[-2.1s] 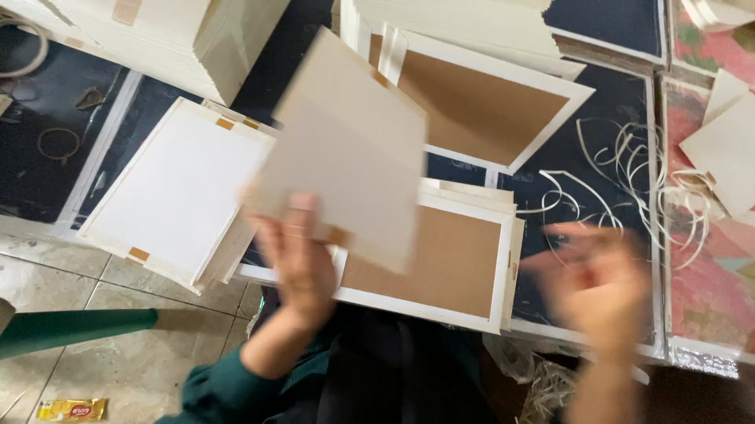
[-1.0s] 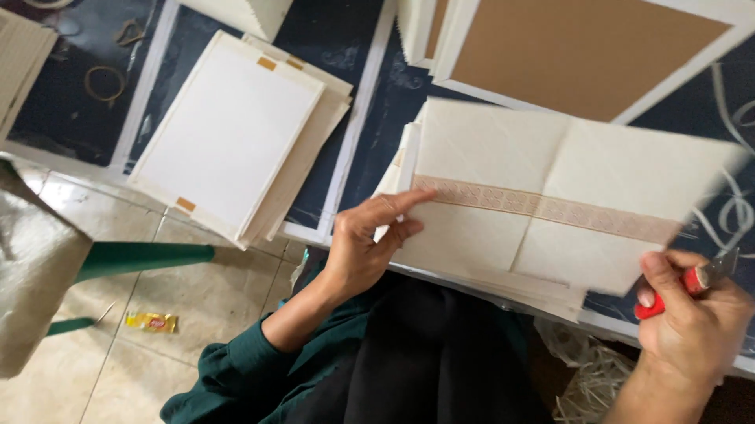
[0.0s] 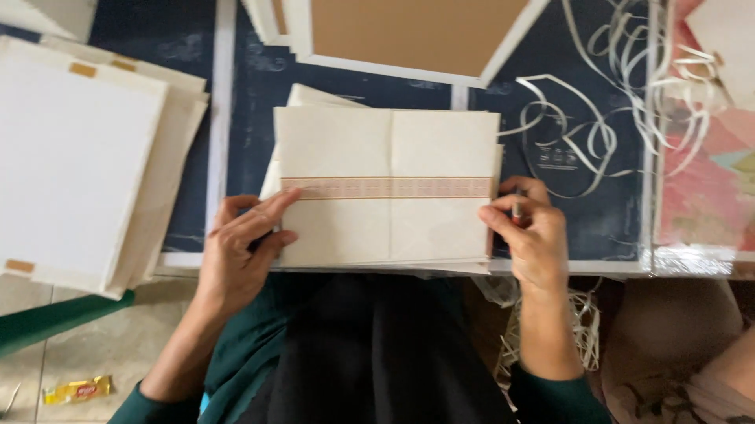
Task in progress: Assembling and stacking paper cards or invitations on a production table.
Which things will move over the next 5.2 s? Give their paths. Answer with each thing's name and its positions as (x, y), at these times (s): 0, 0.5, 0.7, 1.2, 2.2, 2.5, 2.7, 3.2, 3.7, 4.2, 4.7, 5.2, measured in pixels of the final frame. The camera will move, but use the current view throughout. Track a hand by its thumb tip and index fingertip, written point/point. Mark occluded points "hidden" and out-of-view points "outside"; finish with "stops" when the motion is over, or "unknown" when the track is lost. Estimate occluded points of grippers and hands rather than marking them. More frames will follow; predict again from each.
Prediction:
cream folded invitation card with patterned band: (59, 165) (59, 165) (59, 165) (59, 165) (371, 187) (406, 206) (375, 189) (207, 145) (52, 113) (374, 117) (438, 146) (418, 181)
red utility knife: (518, 212) (515, 213) (516, 209) (555, 88) (424, 211) (371, 188) (322, 193) (382, 210) (443, 228) (506, 245) (665, 206) (573, 209)
thin white tape backing strip: hidden hidden hidden hidden hidden hidden (327, 161) (413, 160) (664, 105) hidden hidden hidden
left hand: (296, 234)/(297, 191) (297, 229)/(280, 176) (302, 239)/(302, 180) (190, 178)/(100, 137) (286, 240)/(252, 186) (326, 248)/(307, 187) (282, 222)/(270, 169) (5, 168)/(5, 158) outside (248, 378)/(182, 163) (187, 161)/(185, 110) (300, 204)/(250, 134)
right hand: (479, 208)/(488, 207) (478, 208)/(489, 206) (486, 205)/(491, 208) (513, 80)/(535, 79) (442, 225)/(419, 176) (380, 193)/(351, 138) (358, 225)/(323, 183) (562, 170)/(542, 115) (652, 133)/(654, 133) (464, 218)/(484, 209) (637, 211)/(669, 140) (539, 195)/(550, 208)

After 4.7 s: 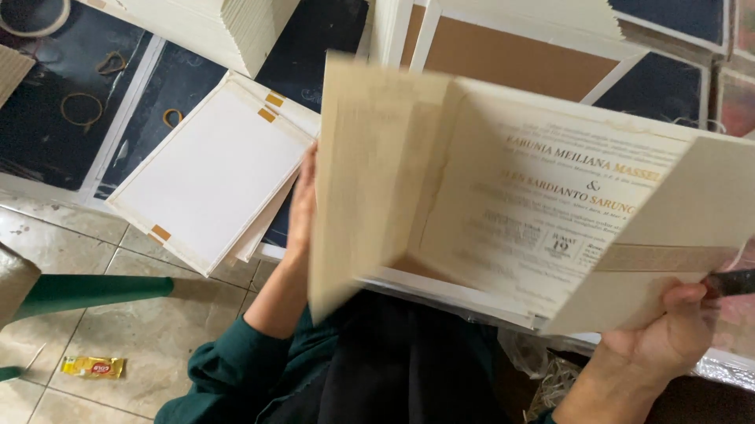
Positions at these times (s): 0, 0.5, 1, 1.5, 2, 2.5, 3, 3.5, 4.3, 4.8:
cream folded invitation card with patterned band: (525, 200) (500, 224) (474, 230) (468, 230) (467, 230) (466, 233) (458, 230) (458, 230) hidden hidden
cream folded invitation card with patterned band: (210, 174) (210, 174) (210, 174) (210, 174) (210, 174) (210, 174) (210, 174) (177, 176) (492, 236) (438, 239)
brown board with white border: (513, 57) (513, 57) (513, 57) (513, 57) (513, 57) (513, 57) (513, 57) (574, 99) (542, 292) (542, 292)
red utility knife: (714, 286) (626, 279) (580, 276) (569, 269) (567, 263) (566, 268) (614, 141) (679, 183) (453, 236) hidden
left hand: (324, 174)/(323, 138) (400, 223)/(379, 163) (387, 245)/(391, 199) (384, 244)/(392, 202) (390, 245)/(396, 202) (392, 248)/(413, 198) (267, 185)/(232, 155) (87, 236)/(92, 210) (407, 248)/(418, 216) (371, 184)/(367, 228)
right hand: (689, 284)/(718, 233) (596, 261)/(605, 275) (558, 257)/(567, 263) (542, 257)/(552, 262) (541, 254)/(547, 263) (548, 255)/(558, 265) (573, 128)/(602, 137) (656, 150)/(672, 177) (460, 253)/(455, 203) (419, 253)/(399, 222)

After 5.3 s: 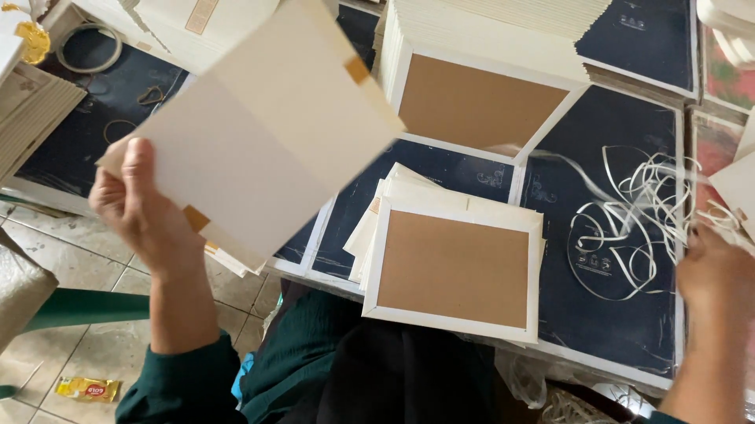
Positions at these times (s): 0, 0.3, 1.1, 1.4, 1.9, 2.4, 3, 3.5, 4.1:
cream folded invitation card with patterned band: (260, 139) (360, 136) (572, 227) (502, 240) (477, 250) (465, 247) (463, 250) (469, 249) (453, 252)
red utility knife: hidden hidden (691, 343) (607, 306) (581, 302) (565, 300) (556, 300) (563, 299) (560, 139)
left hand: (139, 147)/(153, 155) (288, 166)/(285, 140) (416, 250)/(405, 176) (395, 242)/(406, 217) (379, 260)/(395, 243) (381, 260)/(395, 239) (382, 261)/(396, 232) (387, 269)/(413, 219) (239, 226)/(166, 195)
right hand: (698, 242)/(698, 226) (611, 240)/(623, 231) (691, 311)/(707, 328) (582, 282)/(593, 303) (557, 286)/(566, 292) (541, 286)/(551, 293) (529, 288)/(541, 292) (540, 282)/(548, 289) (542, 132)/(559, 129)

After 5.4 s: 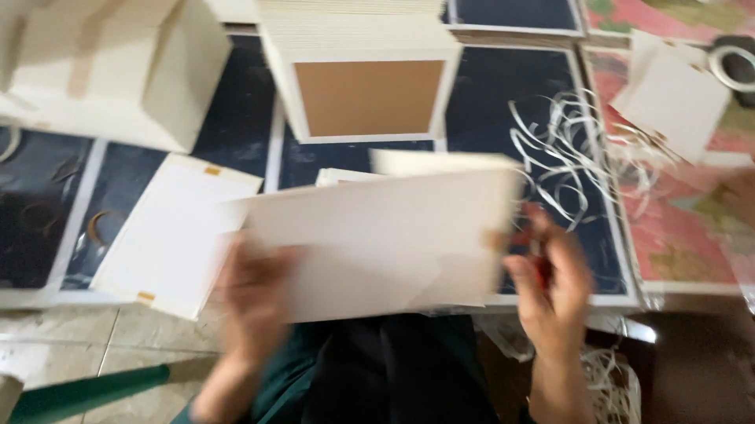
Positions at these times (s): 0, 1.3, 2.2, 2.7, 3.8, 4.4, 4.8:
cream folded invitation card with patterned band: (377, 241) (237, 169) (313, 143) (435, 166) (431, 229) (419, 236) (414, 235)
red utility knife: (538, 261) hidden (440, 267) (594, 265) (525, 243) (514, 255) (516, 250)
left hand: (279, 264)/(265, 259) (136, 192)/(144, 194) (360, 250)/(363, 226) (293, 226)/(270, 178) (341, 267)/(339, 233) stops
right hand: (511, 254)/(523, 227) (581, 218)/(573, 198) (417, 250)/(430, 231) (558, 229)/(573, 250) (503, 237)/(513, 246) (490, 249)/(498, 252) (487, 248)/(495, 251)

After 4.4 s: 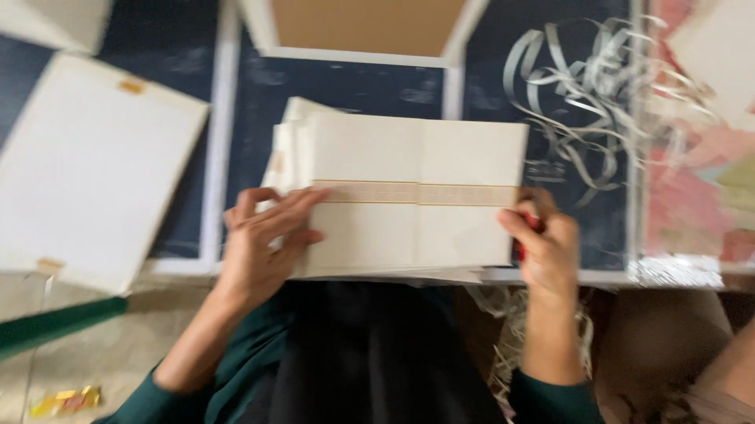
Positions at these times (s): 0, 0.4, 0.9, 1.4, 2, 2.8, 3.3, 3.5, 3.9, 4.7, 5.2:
cream folded invitation card with patterned band: (88, 174) (88, 174) (88, 174) (88, 174) (88, 174) outside (474, 226) (433, 200) (325, 154) (209, 118) (320, 83)
brown board with white border: (363, 24) (363, 24) (363, 24) (363, 24) outside (409, 213) (367, 298) stops
red utility knife: (528, 226) (531, 220) (529, 223) (516, 212) (508, 6) (545, 196) (448, 195) (499, 185) (570, 171) (647, 157) (499, 262)
thin white tape backing strip: hidden hidden hidden hidden hidden hidden hidden (393, 164) (403, 196) hidden hidden
left hand: (320, 233)/(324, 193) (321, 230)/(325, 192) (327, 235)/(317, 182) (331, 239)/(340, 164) (37, 264)/outside outside (386, 261)/(387, 190) (349, 219)/(338, 164) (194, 147)/(215, 169) (130, 200)/(92, 148) (431, 334)/(344, 173)
right hand: (501, 217)/(509, 220) (497, 215)/(505, 219) (506, 210)/(521, 217) (491, 209)/(520, 221) (471, 1)/(507, 32) (518, 186)/(517, 185) (453, 208)/(459, 147) (450, 197)/(434, 145) (444, 235)/(413, 208) (611, 136)/(654, 156) (463, 226)/(480, 244)

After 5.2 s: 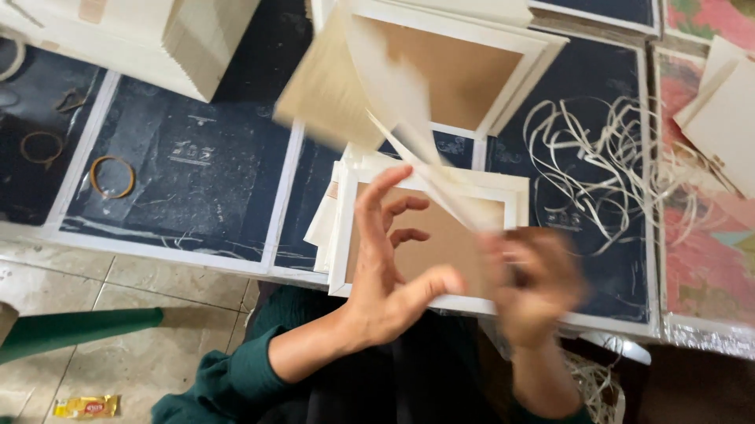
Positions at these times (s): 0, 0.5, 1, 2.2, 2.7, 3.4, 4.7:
cream folded invitation card with patterned band: (383, 124) (550, 203) (442, 229) (432, 231) stops
red utility knife: (517, 273) (655, 288) (565, 272) (539, 269) (538, 266) hidden (670, 198)
stack of cream invitation cards: (722, 124) (722, 124) (722, 124) (722, 124) (722, 124) (722, 124) (636, 66)
left hand: (458, 288)/(402, 178) (356, 228)/(363, 165) (354, 260)/(353, 217) (348, 264)/(350, 220) (354, 273)/(371, 203) (340, 239)/(337, 176) (369, 234)/(349, 156)
right hand: (487, 241)/(501, 257) (626, 262)/(666, 278) (534, 259)/(544, 268) (505, 264)/(518, 268) (512, 265)/(525, 271) outside (677, 163)/(684, 162)

